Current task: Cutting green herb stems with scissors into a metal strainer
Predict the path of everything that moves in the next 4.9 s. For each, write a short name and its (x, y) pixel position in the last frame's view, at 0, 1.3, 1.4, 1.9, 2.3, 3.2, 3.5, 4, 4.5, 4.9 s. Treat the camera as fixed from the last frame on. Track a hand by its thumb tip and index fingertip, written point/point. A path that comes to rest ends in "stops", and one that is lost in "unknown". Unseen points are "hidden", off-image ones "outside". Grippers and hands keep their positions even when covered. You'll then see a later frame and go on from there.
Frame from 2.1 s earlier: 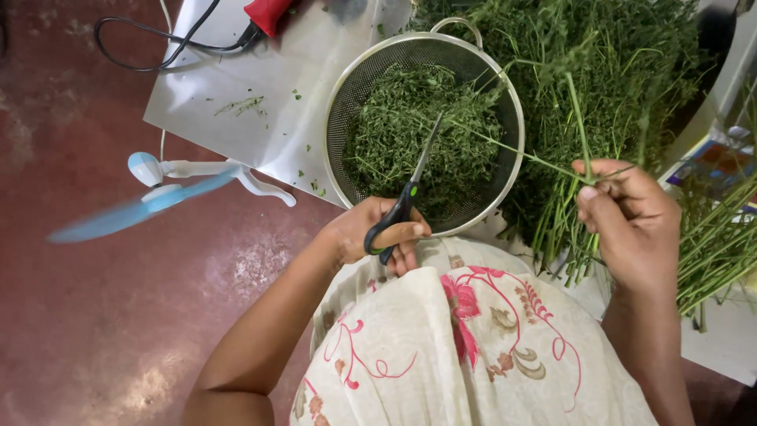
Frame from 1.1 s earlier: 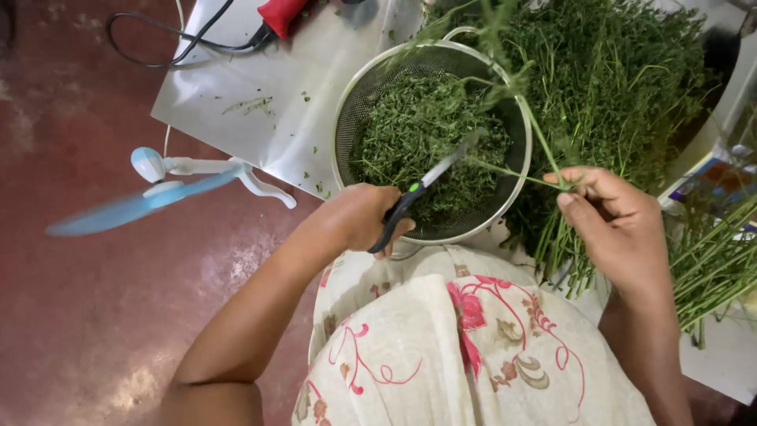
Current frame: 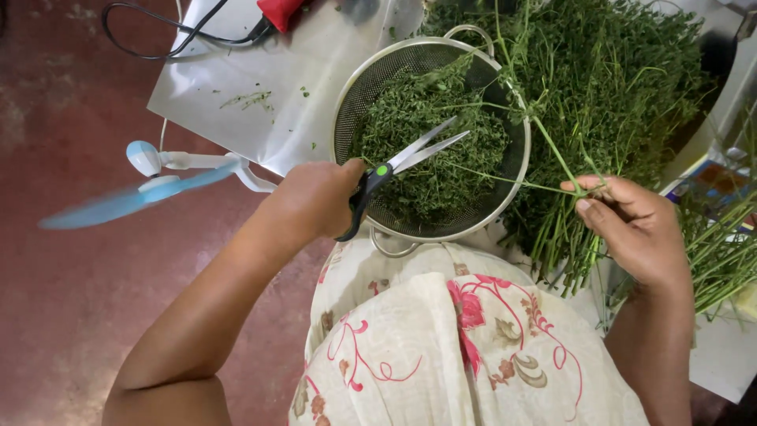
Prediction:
black and green scissors: (383, 170) (430, 170) (433, 168) (401, 201) (377, 221) (374, 209) (372, 206) (394, 206) (413, 196) (412, 201)
branched green herb stem: (542, 130) (543, 137) (548, 136) (508, 155) (489, 145) (460, 170) (492, 146) (504, 139) (499, 145) (507, 140)
left hand: (341, 205)/(346, 187) (432, 212)/(463, 218) (440, 206)/(455, 219) (415, 245)/(427, 246) (375, 256)/(389, 251) (322, 229)/(332, 222) (324, 231)/(331, 221) (395, 256)/(424, 246) (415, 236)/(443, 249) (417, 238)/(430, 252)
right hand: (583, 204)/(576, 181) (592, 214)/(586, 189) (597, 213)/(591, 189) (581, 198)/(578, 181) (563, 183)/(557, 168) (557, 199)/(545, 179) (575, 187)/(567, 171) (573, 184)/(565, 171) (568, 192)/(560, 177) (576, 189)/(569, 175)

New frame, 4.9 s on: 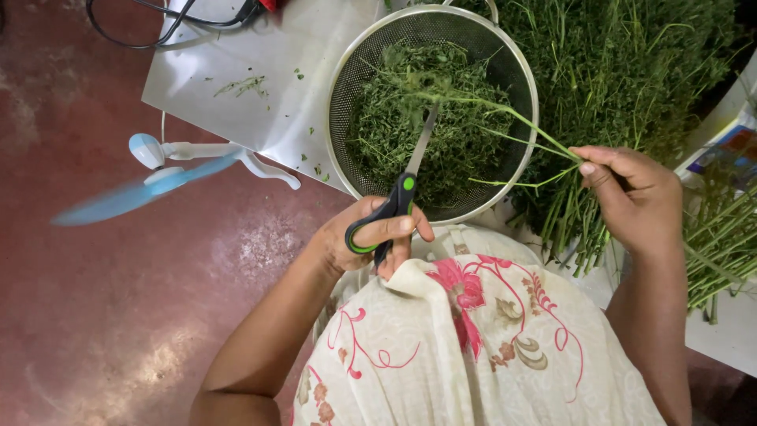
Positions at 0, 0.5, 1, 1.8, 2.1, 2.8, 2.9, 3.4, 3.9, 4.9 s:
black and green scissors: (408, 183) (389, 186) (401, 164) (382, 186) (373, 178) (389, 182) (405, 193) (343, 208) (412, 187) (422, 174)
branched green herb stem: (511, 112) (504, 117) (509, 119) (488, 136) (485, 147) (483, 148) (483, 148) (533, 115) (539, 127) (643, 112)
left hand: (414, 223)/(430, 236) (391, 238)/(430, 226) (417, 200)/(435, 212) (374, 243)/(437, 226) (366, 223)/(423, 216) (406, 220)/(433, 229) (419, 246)/(453, 237) (355, 266)/(388, 241) (405, 241)/(445, 220) (439, 225)/(448, 224)
right hand: (585, 163)/(579, 148) (580, 168)/(571, 154) (587, 171)/(576, 157) (565, 185)/(555, 167) (560, 190)/(553, 173) (558, 189)/(550, 175) (558, 190)/(550, 174) (608, 169)/(597, 155) (641, 173)/(623, 157) (706, 169)/(687, 166)

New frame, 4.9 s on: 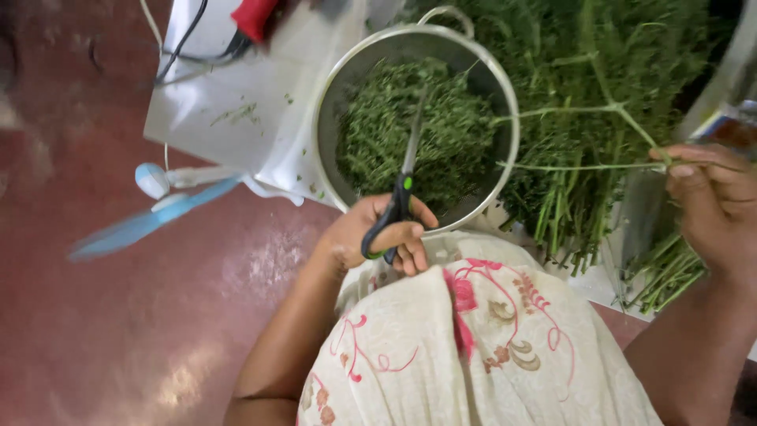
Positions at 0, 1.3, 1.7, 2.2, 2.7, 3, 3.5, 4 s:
black and green scissors: (406, 182) (458, 177) (459, 197) (425, 182) (459, 171) (463, 189) (408, 228) (368, 180)
leafy green herb stem: hidden hidden hidden hidden (693, 89) (717, 82) (475, 75) (492, 67)
left hand: (424, 229)/(433, 228) (480, 199)/(487, 176) (490, 217)/(491, 195) (464, 216)/(442, 174) (487, 209)/(476, 169) (496, 234)/(490, 189) (442, 272)/(441, 229) (424, 208)/(409, 170)
right hand: (679, 160)/(662, 158) outside (625, 193)/(617, 186) (593, 174)/(604, 164) (694, 174)/(705, 139) (695, 153)/(693, 133) (476, 112)/(470, 109) (478, 98)/(470, 98)

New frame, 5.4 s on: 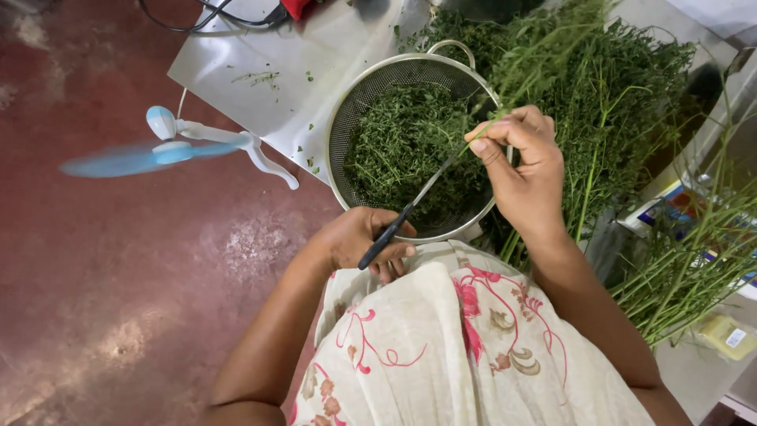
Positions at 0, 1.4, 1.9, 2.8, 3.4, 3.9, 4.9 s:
black and green scissors: (408, 209) (405, 183) (396, 177) (387, 179) (384, 209) (406, 214) (416, 208)
leafy green herb stem: (509, 101) (537, 110) (480, 90) (448, 113) (469, 99) (437, 128) (466, 108)
left hand: (414, 254)/(415, 241) (409, 226)/(418, 220) (344, 195)/(372, 147) (335, 195)/(366, 155) (387, 254)/(394, 216) (401, 254)/(425, 241) (415, 254)/(437, 233)
right hand: (471, 138)/(475, 147) (497, 135)/(494, 137) (497, 144)/(489, 145) (448, 177)/(467, 163) (499, 151)/(487, 161) (473, 164)/(464, 170) (495, 157)/(482, 156)

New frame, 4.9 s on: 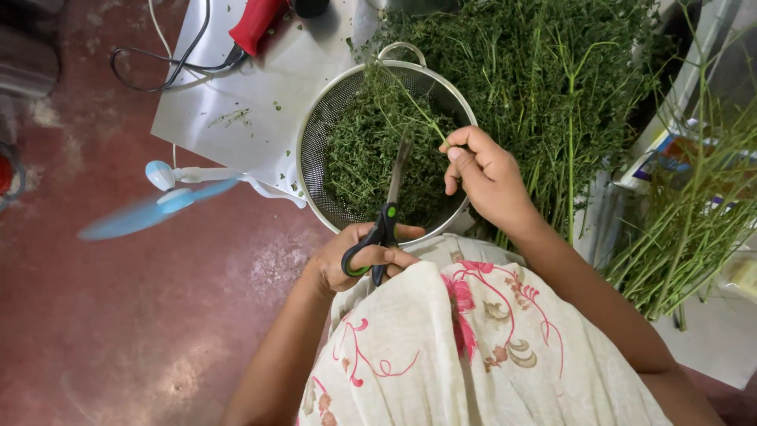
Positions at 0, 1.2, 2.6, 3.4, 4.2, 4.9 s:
black and green scissors: (390, 212) (390, 193) (361, 185) (405, 182) (420, 196) (389, 218)
leafy green herb stem: (414, 106) (408, 139) (497, 159) hidden hidden hidden
forked green herb stem: hidden hidden hidden hidden (653, 84) (433, 98)
left hand: (395, 258)/(417, 232) (392, 238)/(427, 211) (380, 230)/(398, 212) (422, 222)/(425, 198) (438, 241)/(434, 202) (402, 267)/(407, 229)
right hand: (454, 148)/(441, 150) (454, 169)/(441, 169) (536, 177)/(528, 174) (590, 182)/(592, 184) (651, 185)/(648, 158) (478, 151)/(481, 145)

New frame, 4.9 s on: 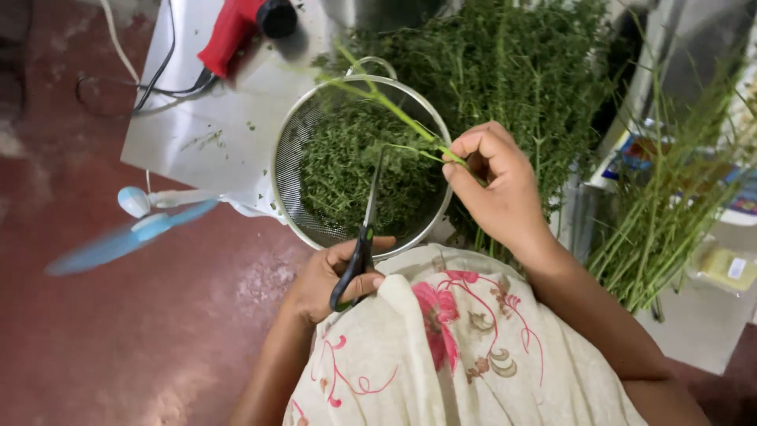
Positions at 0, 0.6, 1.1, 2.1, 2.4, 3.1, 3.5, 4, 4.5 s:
black and green scissors: (367, 233) (366, 230) (379, 224) (376, 219) (378, 207) (349, 220) (342, 212) (340, 196) (338, 202)
forked green herb stem: (400, 114) (384, 90) (402, 79) (355, 137) (352, 153) (392, 136) (380, 143) (390, 149) (414, 128)
left hand: (382, 282)/(385, 243) (373, 271)/(403, 233) (388, 270)/(408, 234) (381, 261)/(395, 232) (388, 248)/(402, 227) (357, 266)/(384, 230) (343, 259)/(390, 221) (347, 240)/(384, 218) (345, 246)/(376, 222)
right hand: (447, 164)/(450, 158) (417, 154)/(414, 145) (427, 146)/(428, 135) (407, 186)/(403, 160) (402, 193)/(399, 172) (436, 173)/(436, 161) (428, 179)/(428, 169) (437, 185)/(436, 174) (461, 172)/(457, 165)

